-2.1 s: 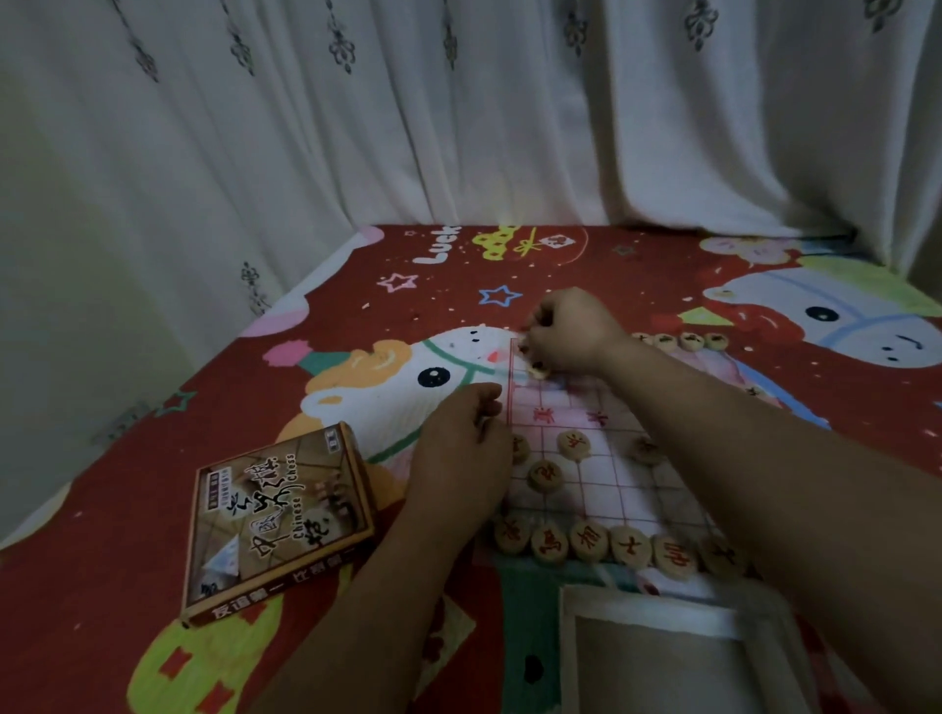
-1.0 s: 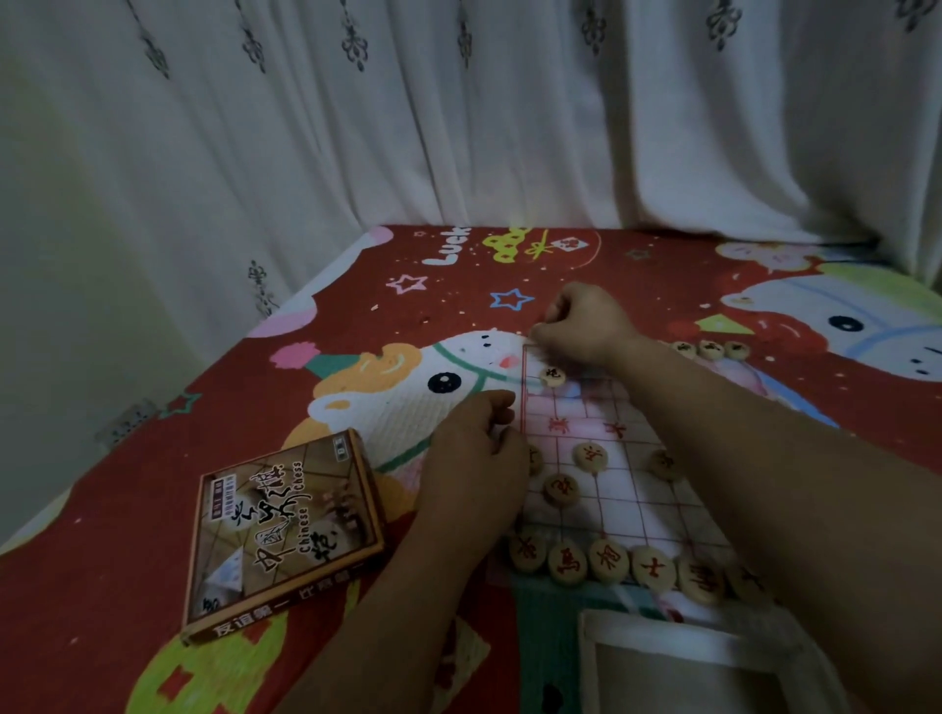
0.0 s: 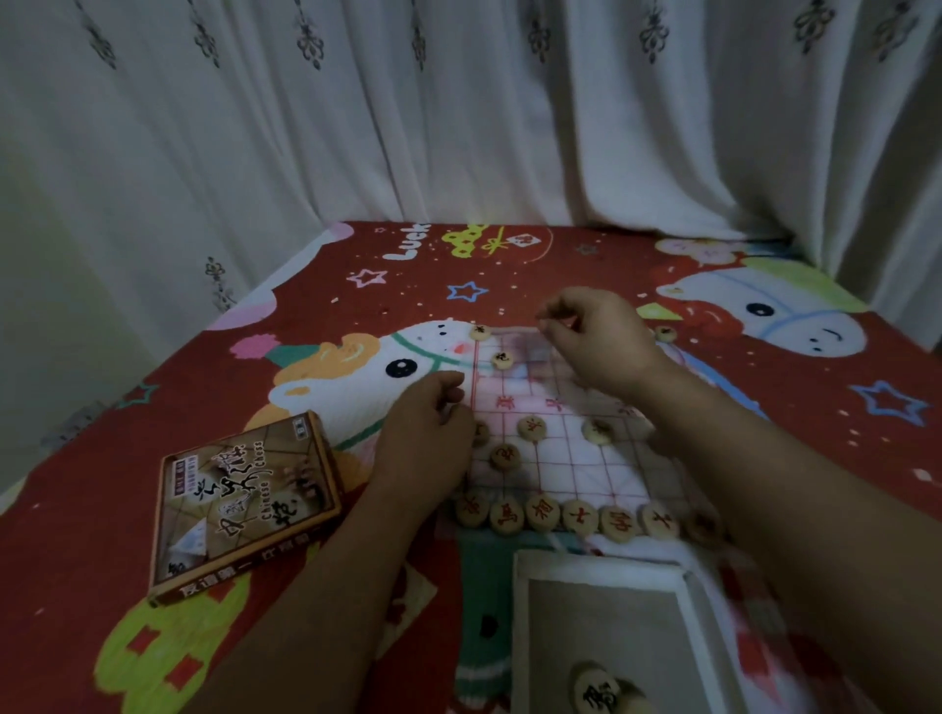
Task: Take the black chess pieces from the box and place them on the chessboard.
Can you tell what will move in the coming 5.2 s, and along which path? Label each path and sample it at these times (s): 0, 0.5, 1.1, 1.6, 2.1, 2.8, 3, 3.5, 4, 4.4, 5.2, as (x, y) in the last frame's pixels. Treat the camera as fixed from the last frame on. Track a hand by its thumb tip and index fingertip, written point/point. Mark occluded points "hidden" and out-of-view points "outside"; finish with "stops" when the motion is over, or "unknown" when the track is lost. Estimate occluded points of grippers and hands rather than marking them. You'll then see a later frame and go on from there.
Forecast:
round wooden black elephant piece: (596, 692) (596, 692) (600, 684) (606, 419) (563, 326) (504, 329) (509, 329) (523, 331) stops
right hand: (545, 318)/(536, 318) (594, 597)/(581, 578) outside/(599, 694) (600, 436)/(600, 412) (562, 330)/(564, 324) (504, 337)/(505, 330) (513, 336)/(513, 329) (525, 333)/(530, 330) (580, 334)/(569, 327) (598, 468)/(584, 454) outside/(608, 704)

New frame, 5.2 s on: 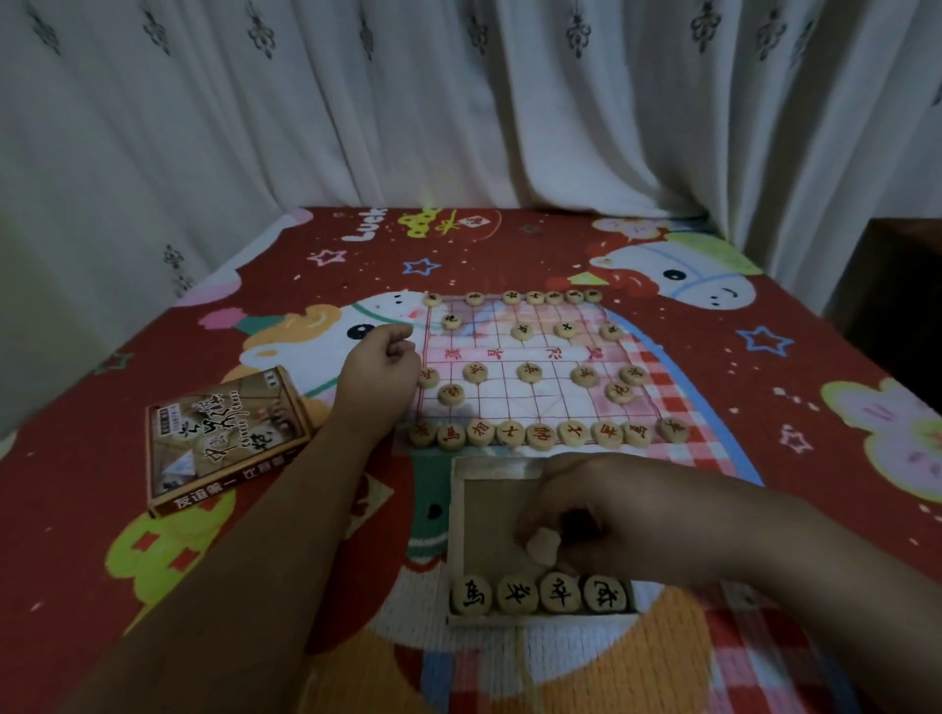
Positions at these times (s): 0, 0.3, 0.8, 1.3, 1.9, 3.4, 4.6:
round wooden black soldier piece: (543, 546) (541, 525) (517, 517) (524, 514) (515, 367) (515, 304) (474, 330)
left hand: (404, 345)/(403, 322) (405, 346)/(404, 323) (406, 347)/(408, 325) (407, 349)/(409, 326) (407, 350)/(410, 327) (468, 374)/(488, 362) (406, 348)/(410, 354)
right hand: (559, 553)/(519, 540) (541, 538)/(540, 517) (518, 536)/(515, 520) (522, 544)/(507, 488) (518, 368)/(514, 365) (515, 304)/(513, 309) (500, 313)/(499, 322)

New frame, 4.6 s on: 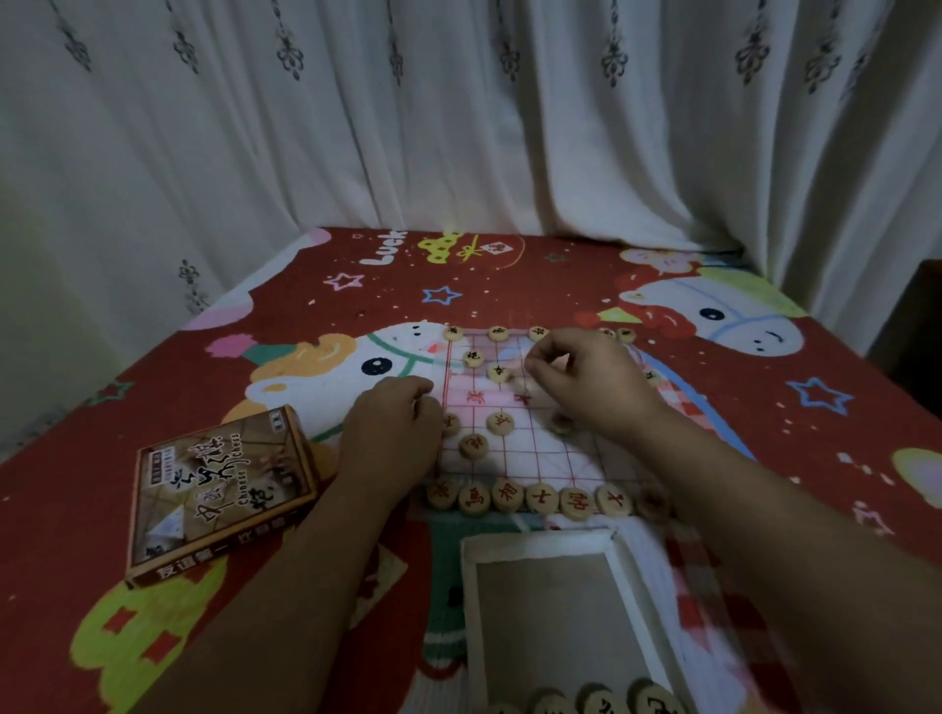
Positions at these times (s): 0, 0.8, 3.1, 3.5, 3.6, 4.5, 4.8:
round wooden black soldier piece: (602, 704) hidden (537, 401) (457, 362) (449, 366) (457, 372) (457, 372)
round wooden black advisor piece: (552, 707) (552, 707) (552, 707) (552, 707) (552, 707) (552, 707) outside
round wooden black horse piece: outside outside hidden hidden hidden (525, 643) (528, 642)
left hand: (426, 393)/(429, 397) (507, 448)/(525, 435) unknown
right hand: (531, 357)/(530, 366) outside/(531, 707) (526, 410)/(531, 391) (462, 367)/(458, 361) (457, 365)/(454, 361) (578, 510)/(576, 514) outside/(570, 709)

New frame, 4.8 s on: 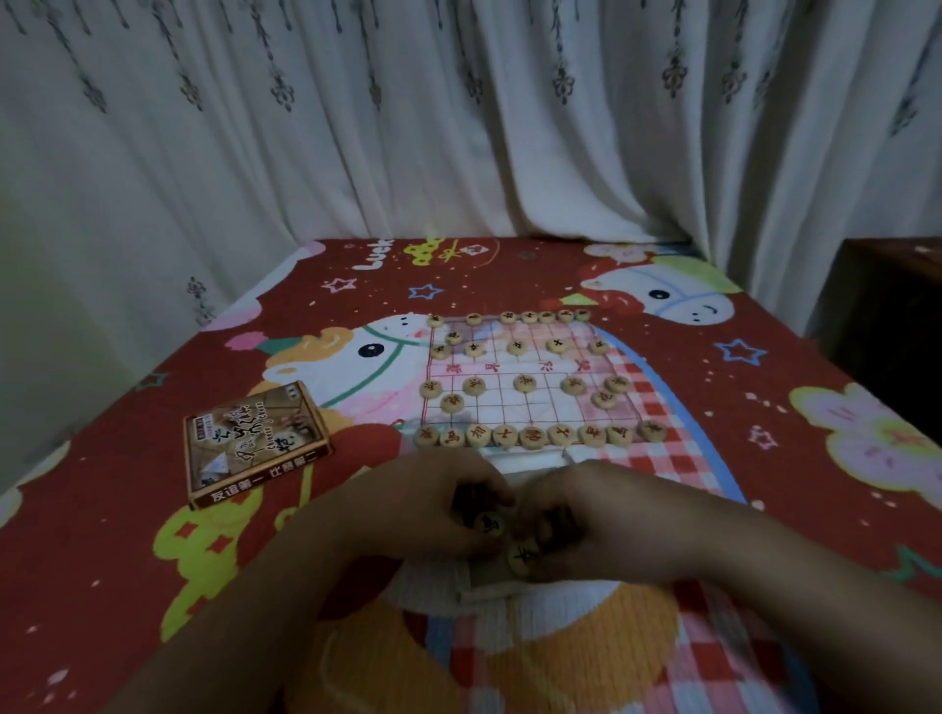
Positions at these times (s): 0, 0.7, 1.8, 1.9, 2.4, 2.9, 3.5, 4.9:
round wooden black advisor piece: (523, 556) (563, 412) (614, 357) (609, 356) (473, 350) (433, 347) (497, 311) (497, 311)
round wooden black horse piece: (490, 524) (492, 411) (426, 363) (425, 363) (417, 361) stops
left hand: (500, 536)/(519, 497) (500, 418)/(508, 380) (431, 369)/(423, 336) (431, 370)/(422, 336) (424, 364)/(412, 334) stops
right hand: (528, 571)/(515, 552) (568, 423)/(569, 406) (607, 366)/(618, 365) (602, 367)/(611, 359) (471, 359)/(475, 350) (428, 354)/(440, 354) (503, 317)/(507, 322) (497, 318)/(508, 327)

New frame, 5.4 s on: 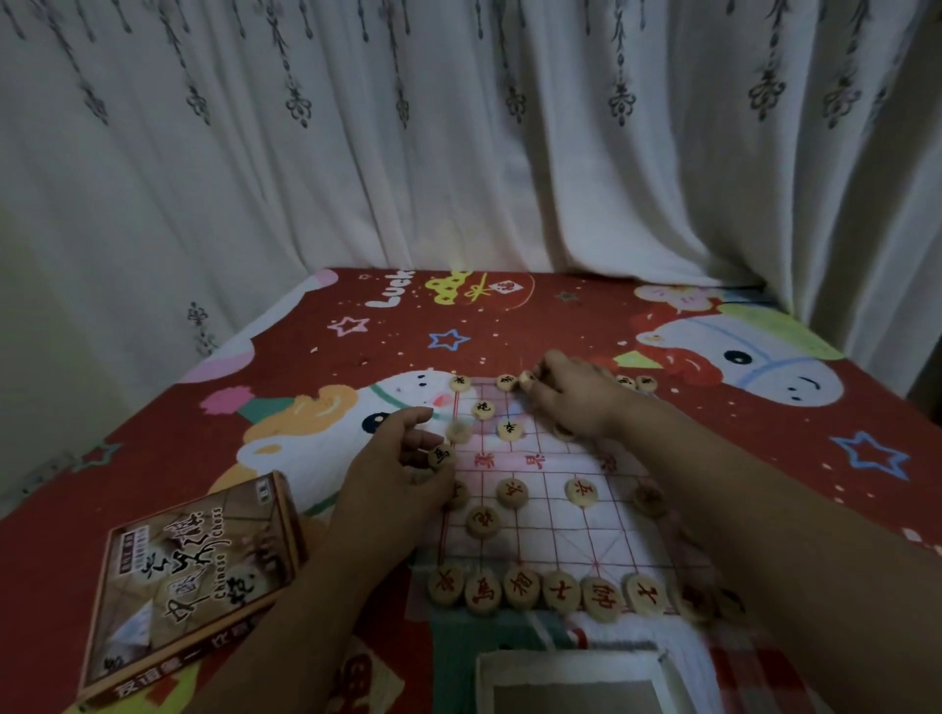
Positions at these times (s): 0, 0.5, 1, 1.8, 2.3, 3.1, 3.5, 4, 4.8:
round wooden black horse piece: (440, 456) (440, 457) (442, 458) (491, 459) (510, 462) (529, 442) (568, 393) (499, 366) (476, 381)
left hand: (450, 459)/(433, 407) (451, 461)/(434, 410) (452, 467)/(435, 410) (496, 471)/(494, 410) (502, 480)/(509, 440) (460, 447)/(468, 421) (439, 438)/(445, 416) (436, 436)/(443, 415) (435, 432)/(442, 414)
right hand: (521, 380)/(538, 385) (627, 404)/(647, 404) (611, 434)/(617, 418) (494, 454)/(499, 448) (498, 480)/(507, 459) (516, 451)/(526, 429) (554, 395)/(564, 384) (488, 373)/(502, 362) (472, 387)/(477, 376)

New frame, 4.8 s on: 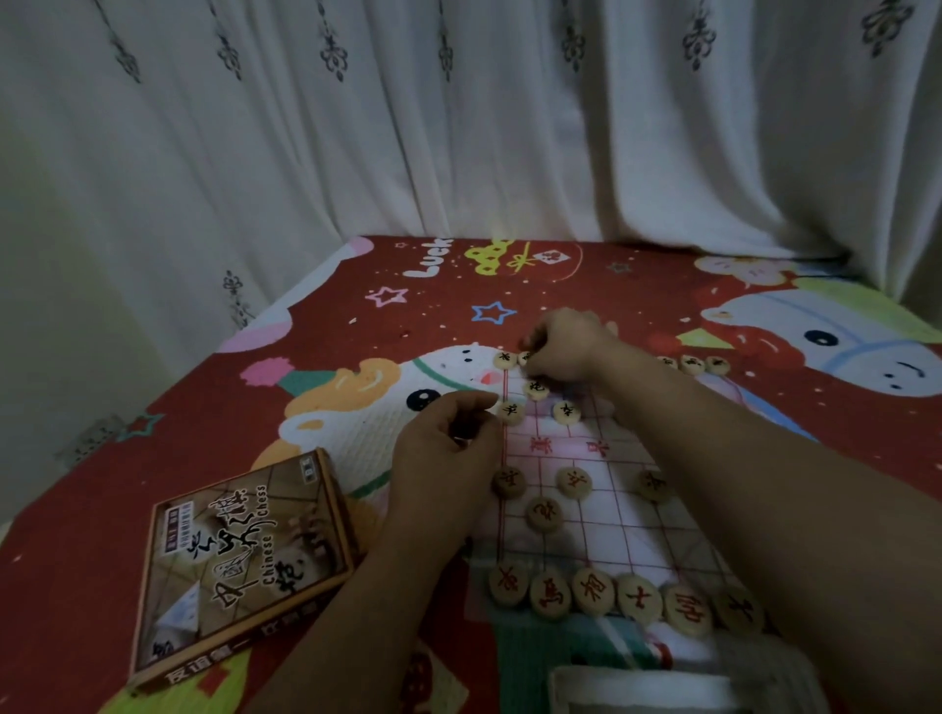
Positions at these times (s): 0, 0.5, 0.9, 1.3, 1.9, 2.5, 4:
round wooden black cannon piece: hidden hidden outside outside outside outside (759, 528)
left hand: (491, 414)/(499, 395) (488, 416)/(496, 394) (492, 423)/(499, 398) (722, 658)/(739, 637) outside outside (715, 516)/(734, 485)
right hand: (522, 364)/(527, 352) (554, 331)/(556, 332) (690, 417)/(671, 415) (799, 601)/(786, 612) outside outside (768, 561)/(769, 517)

